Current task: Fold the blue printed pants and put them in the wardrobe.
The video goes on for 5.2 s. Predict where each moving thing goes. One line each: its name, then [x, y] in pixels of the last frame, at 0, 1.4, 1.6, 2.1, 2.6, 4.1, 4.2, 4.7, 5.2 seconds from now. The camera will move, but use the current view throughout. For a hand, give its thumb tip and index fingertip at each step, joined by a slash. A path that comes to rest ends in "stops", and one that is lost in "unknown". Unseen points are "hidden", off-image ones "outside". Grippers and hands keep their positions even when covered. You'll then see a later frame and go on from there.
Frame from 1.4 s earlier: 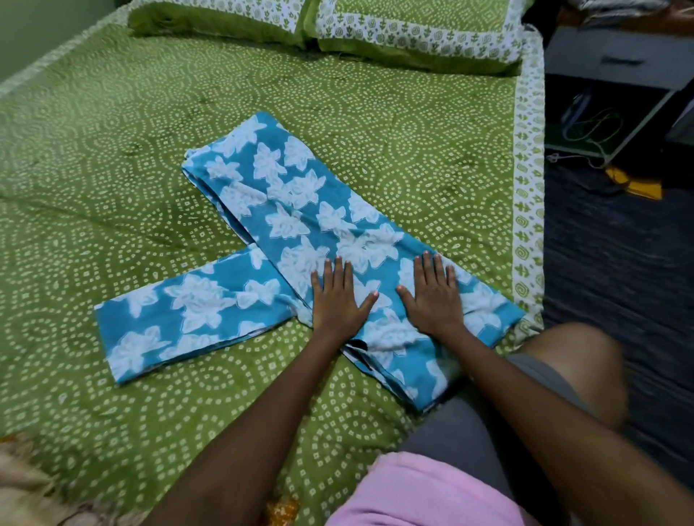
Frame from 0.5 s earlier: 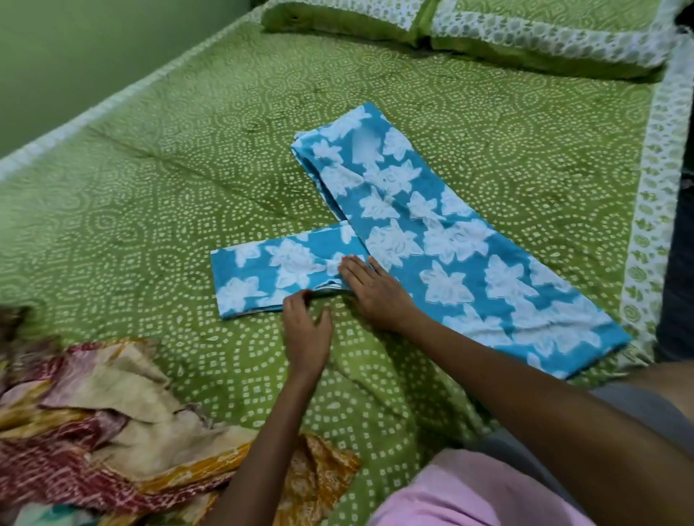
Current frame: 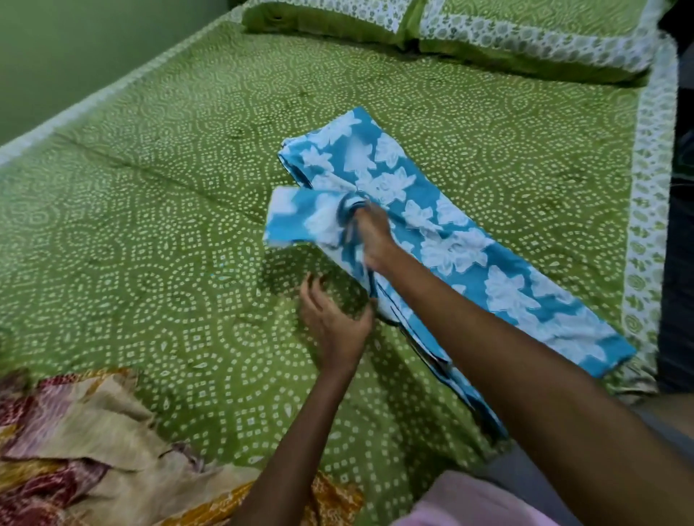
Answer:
blue garment with white flowers: [410, 233] [411, 248] [412, 245] [412, 252] [414, 243] [398, 241] [400, 241] [411, 247] [424, 255]
left hand: [371, 294]/[321, 278] [357, 228]/[346, 239] [375, 213]/[365, 206] [441, 245]/[430, 232] [449, 202]/[427, 207] [422, 256]/[403, 233] [429, 269]/[393, 237] [443, 311]/[403, 269] [499, 434]/[514, 383]
right hand: [360, 215]/[347, 210] [481, 243]/[489, 242] [489, 233]/[493, 225] [482, 243]/[476, 231] [487, 232]/[510, 237] [419, 233]/[428, 211] [419, 227]/[435, 204] [464, 273]/[483, 247] [618, 398]/[568, 333]

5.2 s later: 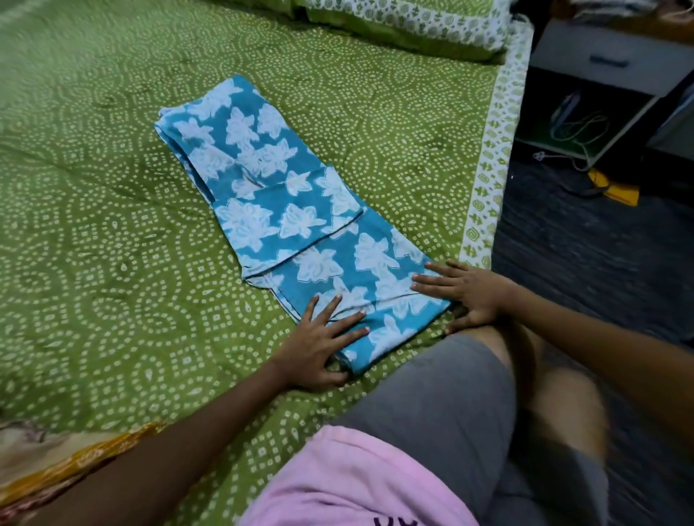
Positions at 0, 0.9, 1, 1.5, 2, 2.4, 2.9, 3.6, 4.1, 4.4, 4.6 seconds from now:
blue garment with white flowers: [282, 217] [272, 190] [272, 190] [255, 235] [252, 234] [257, 234] [242, 182] [246, 196] [247, 248] stops
left hand: [350, 370]/[367, 326] [259, 222]/[221, 236] [270, 242]/[247, 256] [213, 312]/[208, 305] [222, 260]/[235, 239] [195, 276]/[221, 249] [211, 237]/[219, 237] [191, 221]/[198, 239] [191, 281]/[170, 280] [250, 246]/[254, 236] [243, 238]/[236, 223]
right hand: [442, 327]/[412, 279] [355, 202]/[363, 206] [356, 210]/[368, 212] [328, 305]/[334, 308] [274, 282]/[278, 251] [339, 270]/[323, 239] [304, 191]/[303, 200] [313, 215]/[315, 219] [325, 258]/[334, 251] [248, 272]/[259, 253] [254, 244]/[266, 219]

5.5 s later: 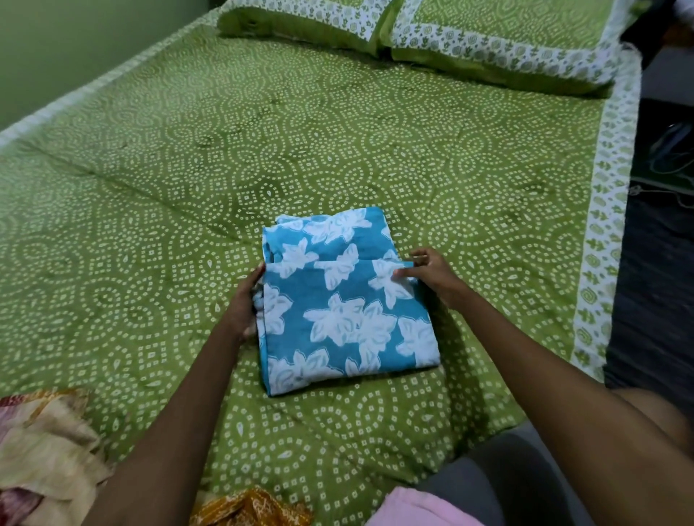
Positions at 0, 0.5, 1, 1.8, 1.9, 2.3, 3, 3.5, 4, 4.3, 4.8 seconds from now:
blue garment with white flowers: [342, 298] [338, 297] [341, 315] [340, 313] [341, 311] [332, 266] [330, 267] [331, 267] [333, 268] [354, 277] [548, 255]
left hand: [291, 263]/[321, 278] [293, 346]/[289, 338] [303, 379]/[287, 400] [335, 331]/[327, 297] [324, 321]/[324, 295] [271, 267]/[289, 273] [272, 272]/[274, 278] [330, 251]/[321, 231] [318, 264]/[263, 257] [323, 264]/[326, 272] [500, 224]/[499, 235]
right hand: [393, 271]/[402, 259] [413, 317]/[406, 317] [419, 352]/[421, 362] [377, 363]/[377, 304] [408, 402]/[395, 338] [380, 235]/[385, 235] [391, 242]/[390, 253] [336, 252]/[340, 232] [365, 245]/[399, 234] [387, 263]/[388, 268] [590, 257]/[583, 248]

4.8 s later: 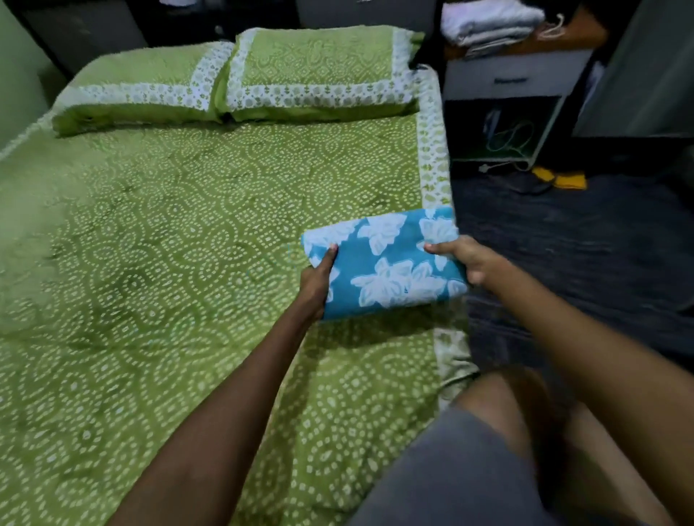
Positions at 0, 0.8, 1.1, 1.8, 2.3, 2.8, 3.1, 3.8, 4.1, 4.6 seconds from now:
blue garment with white flowers: [387, 262] outside outside outside outside outside outside outside outside outside
left hand: [338, 250]/[342, 260] outside outside outside outside outside outside outside outside outside
right hand: [418, 253]/[415, 246] outside outside outside outside unknown

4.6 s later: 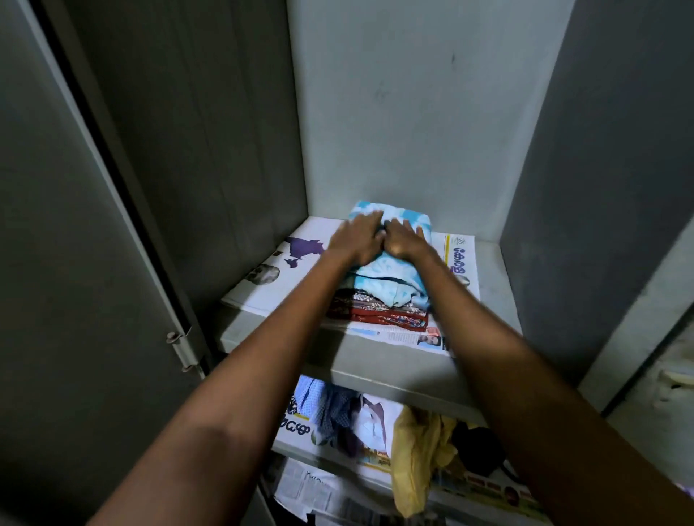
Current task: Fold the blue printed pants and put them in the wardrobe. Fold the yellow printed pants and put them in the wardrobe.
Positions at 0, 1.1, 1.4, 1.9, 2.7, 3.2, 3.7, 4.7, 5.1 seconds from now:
blue garment with white flowers: [388, 255] [377, 274] [383, 308] [383, 308] hidden hidden hidden hidden hidden
left hand: [381, 228]/[377, 217] [382, 312]/[380, 290] [403, 489]/[418, 456] outside unknown
right hand: [383, 231]/[388, 219] [426, 329]/[410, 317] [475, 482]/[468, 451] outside unknown

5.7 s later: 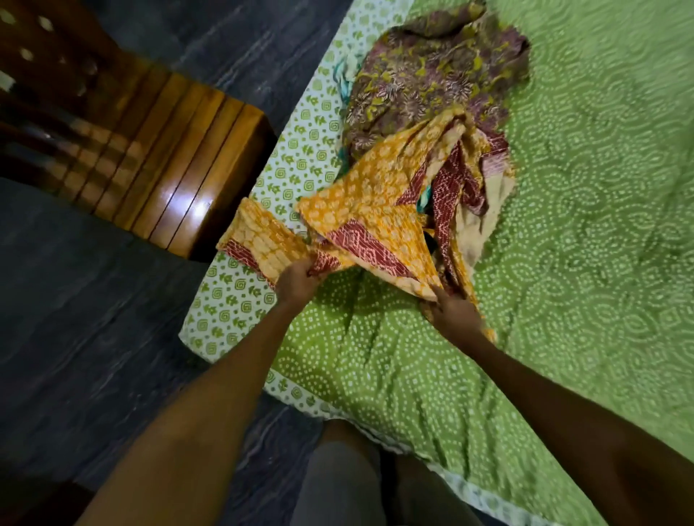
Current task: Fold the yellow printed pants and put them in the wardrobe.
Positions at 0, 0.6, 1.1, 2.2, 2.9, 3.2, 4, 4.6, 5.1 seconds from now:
yellow and maroon printed garment: [396, 212] [429, 299] [433, 290] [517, 177] [419, 300] [419, 300] [436, 298] [594, 232] outside
left hand: [324, 275]/[316, 269] [308, 362]/[316, 366] [379, 332]/[366, 331] [329, 148]/[328, 104] [341, 359]/[336, 358] [347, 293]/[349, 278] [353, 268]/[359, 273] outside unknown
right hand: [433, 305]/[439, 286] [495, 364]/[512, 346] [450, 320]/[441, 320] outside [486, 384]/[487, 377] [492, 326]/[484, 323] [517, 280]/[496, 284] outside unknown

